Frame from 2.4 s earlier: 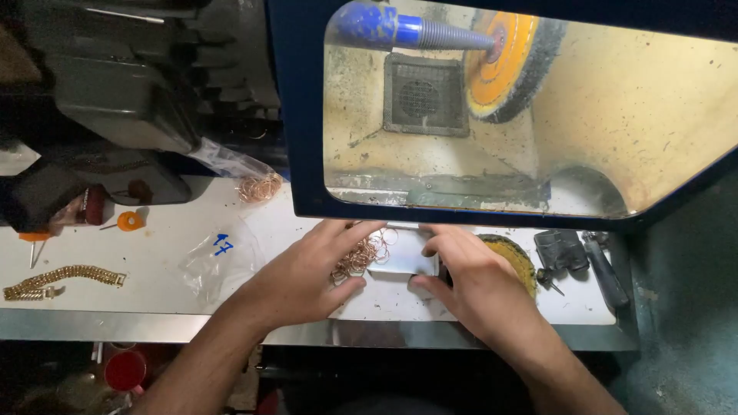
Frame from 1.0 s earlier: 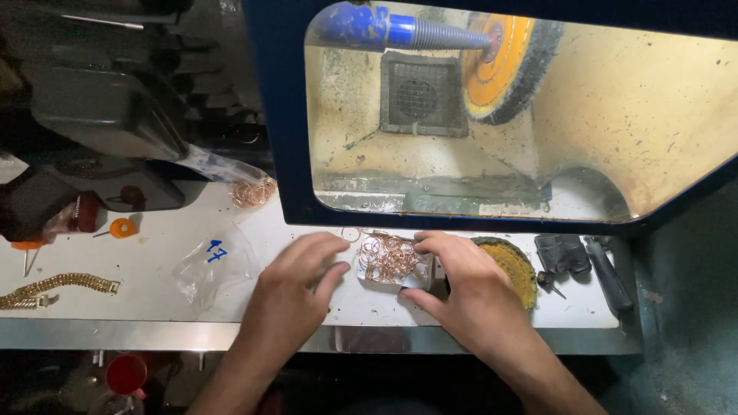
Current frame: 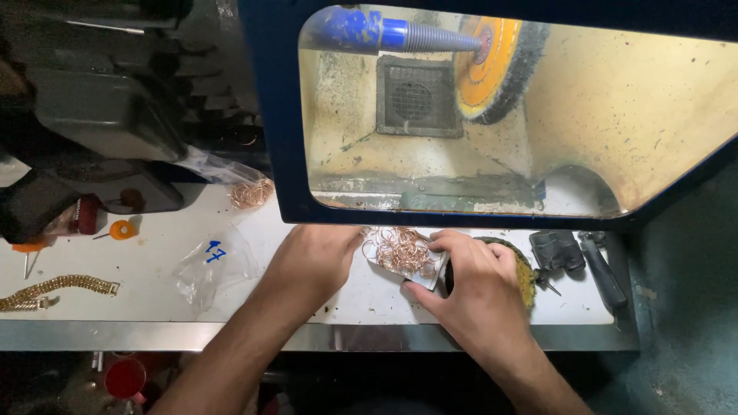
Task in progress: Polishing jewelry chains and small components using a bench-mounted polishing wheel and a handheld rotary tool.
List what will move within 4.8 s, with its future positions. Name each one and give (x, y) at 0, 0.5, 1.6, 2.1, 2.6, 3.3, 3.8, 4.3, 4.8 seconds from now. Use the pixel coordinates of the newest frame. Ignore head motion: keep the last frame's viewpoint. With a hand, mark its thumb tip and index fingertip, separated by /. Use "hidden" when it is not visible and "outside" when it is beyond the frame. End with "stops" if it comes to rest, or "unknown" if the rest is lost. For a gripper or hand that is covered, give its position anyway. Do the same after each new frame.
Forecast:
small metal scoop tray: (409, 259) (410, 259) (413, 265) (413, 254) (413, 254) (411, 260) (405, 270) (407, 272) (411, 278)
bunch of copper rings: (399, 250) (402, 251) (405, 253) (401, 249) (401, 249) (401, 252) (399, 266) (397, 273) (400, 277)
clear plastic bag marked 17: (214, 269) (214, 269) hidden (309, 280) (337, 303) (344, 266) (350, 273) (355, 279) (358, 287)
left hand: (355, 235)/(351, 247) (367, 245)/(373, 233) (302, 284)/(275, 234) (326, 312)/(314, 244) (353, 337)/(359, 267) (359, 295)/(359, 232) (368, 305)/(369, 232) (375, 309)/(371, 233) (379, 320)/(373, 258)
right hand: (408, 292)/(432, 245) (410, 294)/(431, 239) (418, 297)/(431, 238) (390, 306)/(385, 287) (349, 310)/(353, 287) (413, 289)/(421, 230) (411, 300)/(401, 236) (412, 298)/(388, 251) (418, 306)/(406, 266)

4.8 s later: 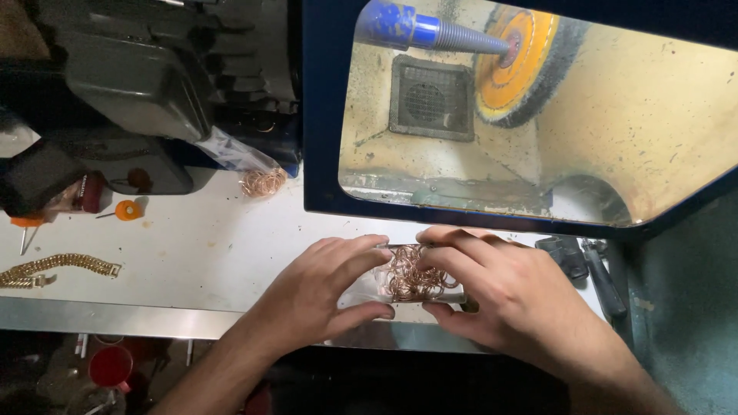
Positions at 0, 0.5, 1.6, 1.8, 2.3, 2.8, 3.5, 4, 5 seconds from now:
small metal scoop tray: (424, 274) (422, 270) (432, 278) (432, 281) (431, 285) (424, 288) (472, 292) (415, 294) (415, 294)
bunch of copper rings: (413, 273) (410, 270) (406, 276) (405, 277) (403, 282) (388, 287) (342, 272) (351, 278) (351, 294)
clear plastic bag marked 17: (371, 280) (369, 278) (373, 283) (373, 286) (374, 288) (376, 285) (342, 272) (357, 277) (354, 292)
left hand: (389, 315)/(388, 252) (389, 311)/(385, 241) (390, 313)/(389, 248) (390, 317)/(389, 244) (391, 317)/(389, 250) (390, 319)/(385, 247) (357, 307)/(339, 228) (373, 299)/(358, 238) (343, 296)/(345, 286)
right hand: (429, 303)/(421, 262) (422, 296)/(400, 270) (430, 320)/(453, 281) (434, 328)/(431, 280) (433, 340)/(451, 282) (432, 344)/(464, 296) (467, 342)/(507, 308) (397, 324)/(404, 286) (376, 296)/(379, 254)

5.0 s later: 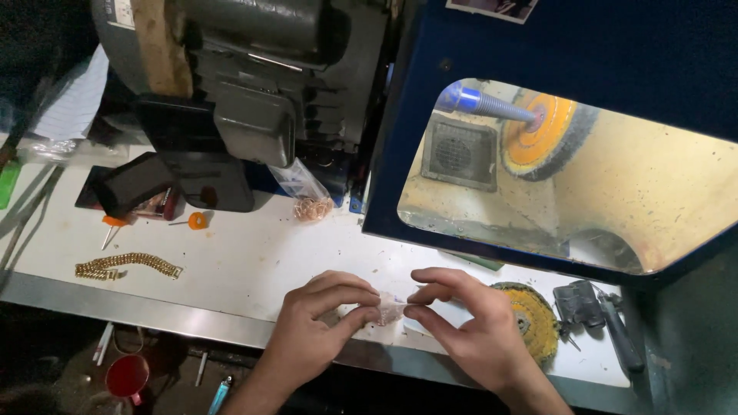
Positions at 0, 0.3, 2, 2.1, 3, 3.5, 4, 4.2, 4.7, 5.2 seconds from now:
small metal scoop tray: (438, 316) (438, 316) (438, 316) (438, 316) (438, 316) (438, 316) (438, 316) (438, 316) (622, 320) (649, 318)
clear plastic bag marked 17: (389, 309) (389, 312) (277, 325) (274, 328) hidden hidden hidden hidden hidden hidden
left hand: (378, 312)/(381, 302) (381, 310)/(379, 307) outside outside outside outside (383, 365)/(384, 360) (438, 353)/(440, 324) (409, 337)/(405, 323) (343, 267)/(326, 227)
right hand: (407, 315)/(414, 276) (411, 313)/(414, 301) (280, 381)/(298, 352) (279, 379)/(292, 356) (200, 366)/(214, 378) (39, 403)/(26, 351) (525, 360)/(508, 347) (509, 373)/(509, 352) (621, 349)/(629, 343) (620, 303)/(634, 300)

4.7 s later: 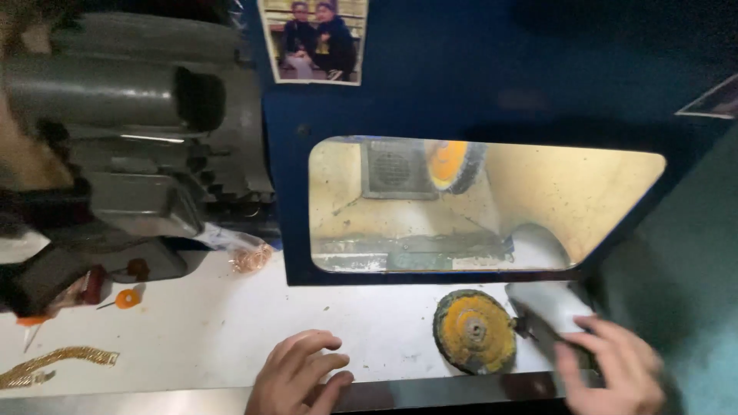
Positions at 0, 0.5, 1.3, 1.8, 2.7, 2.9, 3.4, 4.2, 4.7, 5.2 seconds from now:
small metal scoop tray: (551, 314) (578, 303) hidden hidden hidden hidden hidden hidden hidden hidden
clear plastic bag marked 26: (235, 248) (235, 248) (340, 309) (405, 330) (472, 318) (462, 321) (478, 311) (477, 299) (521, 297) (386, 375)
bunch of copper rings: (249, 258) (249, 258) (333, 332) (388, 358) (483, 318) (465, 328) (489, 310) (460, 299) (436, 292) (436, 292)
yellow buffing wheel: (475, 331) (475, 331) (459, 319) (387, 323) stops
left hand: (351, 375)/(345, 362) (274, 318)/(248, 282) (333, 347)/(334, 347) (391, 372)/(393, 351) (425, 319)/(425, 323) (420, 311)/(421, 304) (421, 351)/(428, 298) (367, 376)/(390, 345) (363, 379)/(390, 341) (364, 383)/(350, 327)
right hand: (561, 338)/(566, 332) (557, 291)/(568, 286) (454, 358)/(468, 318) (430, 380)/(416, 319) (482, 339)/(480, 286) (483, 331)/(485, 283) (516, 299)/(524, 272) (510, 317)/(526, 293) (546, 314)/(566, 314) (465, 390)/(470, 365)

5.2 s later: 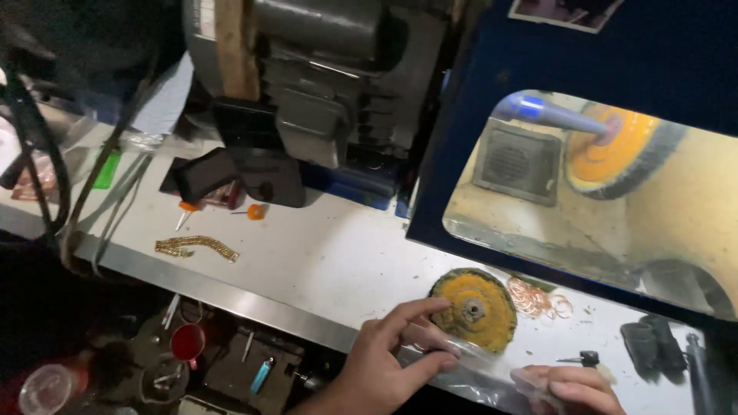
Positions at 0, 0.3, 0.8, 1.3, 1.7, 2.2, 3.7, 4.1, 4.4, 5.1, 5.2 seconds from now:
clear plastic bag marked 26: (473, 361) (303, 307) (455, 340) (365, 200) (343, 185) (366, 189) stops
dark leather finger guard: (640, 349) (640, 349) (640, 349) (640, 349) (640, 349) (640, 349) (639, 345) outside hidden hidden hidden
dark leather finger guard: (666, 346) (666, 346) (666, 346) (666, 346) (666, 346) (666, 346) (666, 346) (666, 346) (666, 346) (490, 414) (485, 412)
left hand: (451, 360)/(446, 303) (327, 303)/(306, 258) (397, 327)/(410, 337) (360, 295)/(362, 275) (354, 293)/(357, 276) (379, 325)/(378, 299) (478, 363)/(486, 338) outside/(516, 376) (497, 406)/(515, 391) outside/(504, 391) outside/(499, 381)
right hand: (547, 410)/(561, 387) (504, 384)/(515, 366) (471, 374)/(501, 342) (396, 230)/(394, 225) (343, 217)/(359, 177) (592, 361)/(596, 341) (625, 363)/(657, 338) outside/(528, 413) outside/(533, 412) (542, 412)/(502, 380) outside/(499, 376)

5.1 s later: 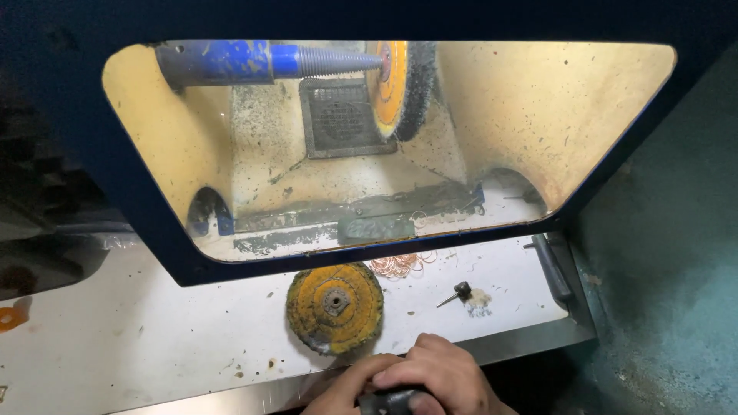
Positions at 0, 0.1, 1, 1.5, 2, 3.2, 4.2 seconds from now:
dark leather finger guard: hidden hidden (318, 380) (332, 383) (327, 390) (320, 409) (346, 357)
dark leather finger guard: (390, 403) (385, 404) (308, 345) (326, 338) (320, 334) (305, 374) (343, 329)
single copper ring: hidden hidden hidden hidden (356, 318) (371, 326) (353, 333)
left hand: (405, 400)/(403, 363) (410, 406)/(398, 354) (335, 360)/(318, 313) (347, 372)/(333, 316) (348, 379)/(324, 308) (322, 401)/(308, 340) (340, 348)/(347, 316)
right hand: (416, 399)/(380, 374) (411, 410)/(377, 370) (439, 267)/(452, 253) (448, 256)/(463, 254) (367, 319)/(365, 303) (378, 341)/(377, 328) (364, 334)/(363, 327)

